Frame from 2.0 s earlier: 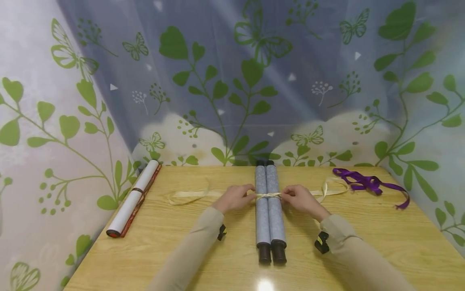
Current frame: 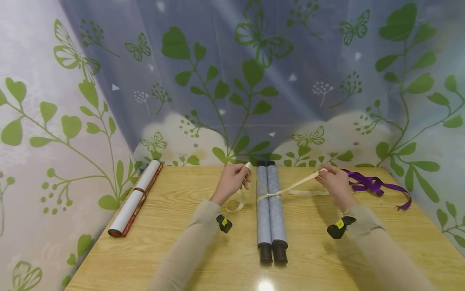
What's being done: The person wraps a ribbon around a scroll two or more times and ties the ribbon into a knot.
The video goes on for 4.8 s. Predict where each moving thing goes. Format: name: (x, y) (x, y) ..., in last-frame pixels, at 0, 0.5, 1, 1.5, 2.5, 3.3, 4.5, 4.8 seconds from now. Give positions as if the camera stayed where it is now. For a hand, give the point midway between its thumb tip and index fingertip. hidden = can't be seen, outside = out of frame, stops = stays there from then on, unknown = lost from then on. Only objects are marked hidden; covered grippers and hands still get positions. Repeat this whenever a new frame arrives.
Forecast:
pale yellow ribbon: (270, 195) (270, 194) (269, 193) (268, 189) (267, 189) (264, 187) stops
left hand: (249, 171) (251, 168) (252, 170) (256, 170) (258, 171) (241, 188) (237, 151) (253, 157)
right hand: (317, 166) (313, 139) (281, 124) (255, 146) (254, 166) (258, 164) stops

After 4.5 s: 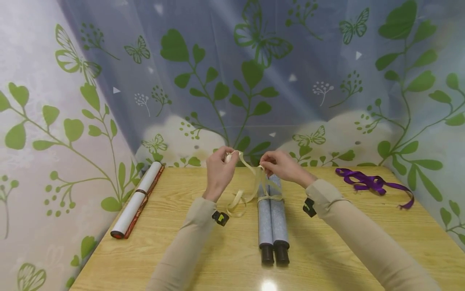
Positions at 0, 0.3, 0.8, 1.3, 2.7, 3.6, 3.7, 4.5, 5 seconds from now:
pale yellow ribbon: (262, 186) (261, 188) (264, 172) (264, 212) (262, 197) (273, 196) (274, 198) (263, 195) (265, 195)
left hand: (238, 152) (253, 159) (278, 191) (284, 196) (259, 170) stops
right hand: (259, 165) (261, 163) (262, 161) (262, 161) (258, 225) (316, 173) (320, 172) (269, 193) (270, 185)

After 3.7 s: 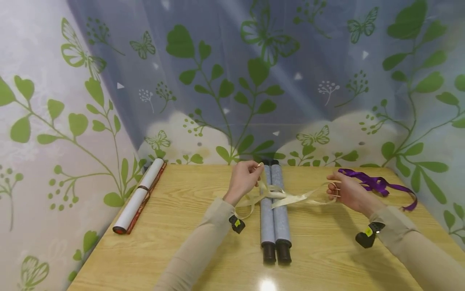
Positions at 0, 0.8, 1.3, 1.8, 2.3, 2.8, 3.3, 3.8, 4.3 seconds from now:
pale yellow ribbon: (276, 196) (266, 194) (267, 194) (266, 195) (266, 195) (267, 194) (269, 191) stops
left hand: (262, 167) (263, 169) (265, 169) (265, 169) (265, 170) (264, 170) (254, 180) (243, 188) (235, 197)
right hand: (323, 172) (272, 191) (272, 184) (272, 188) (268, 192) (271, 189) (275, 183) (281, 180) (292, 179)

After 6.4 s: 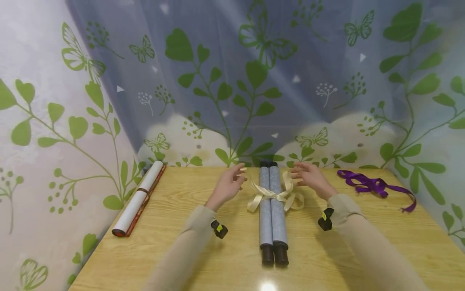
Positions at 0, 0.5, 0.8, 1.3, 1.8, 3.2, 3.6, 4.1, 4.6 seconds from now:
blue-grey double-roller scroll: (272, 213) (272, 213) (272, 213) (272, 213) (272, 214) (258, 216) (249, 217) (232, 215) (218, 214)
pale yellow ribbon: (272, 196) (272, 196) (272, 196) (271, 196) (272, 197) (260, 199) (252, 199) (245, 202) (230, 201)
left hand: (245, 170) (246, 179) (250, 184) (255, 194) (265, 200) (260, 198) (250, 197) (235, 198) (224, 199)
right hand: (293, 167) (295, 182) (291, 186) (287, 191) (281, 195) (267, 198) (259, 201) (262, 193) (272, 188)

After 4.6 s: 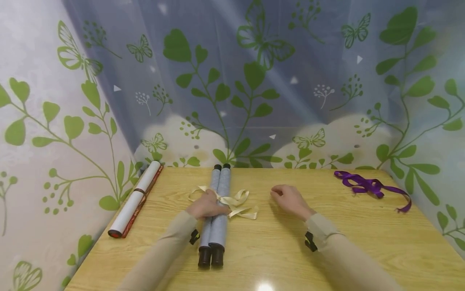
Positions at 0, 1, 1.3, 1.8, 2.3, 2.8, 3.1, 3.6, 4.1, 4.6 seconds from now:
blue-grey double-roller scroll: (216, 214) (183, 213) (172, 212) (162, 211) (158, 210) (156, 209) stops
pale yellow ribbon: (228, 201) (194, 200) (186, 199) (177, 199) (174, 199) (172, 198) (171, 198) (180, 200) (163, 197) (163, 197)
left hand: (221, 200) (191, 199) (181, 198) (170, 197) (169, 202) (167, 202) (167, 201) (171, 194) (192, 190) (208, 188)
right hand: (270, 189) (297, 185) stops

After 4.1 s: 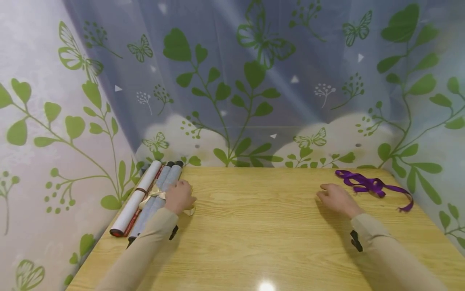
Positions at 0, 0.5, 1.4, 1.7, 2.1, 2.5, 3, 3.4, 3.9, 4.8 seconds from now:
purple ribbon: (372, 185) (372, 185) (372, 185) (370, 183) (363, 184) (346, 189) (301, 204) (293, 204) (292, 200) (271, 176)
left hand: (193, 189) (209, 187) (221, 190) (225, 191) (231, 193) (243, 195) (265, 190) (272, 190) (246, 175) (205, 168)
right hand: (314, 187) (328, 181) (342, 183) (338, 188) (332, 190) (306, 184) (277, 184) (274, 187) (303, 177) (352, 174)

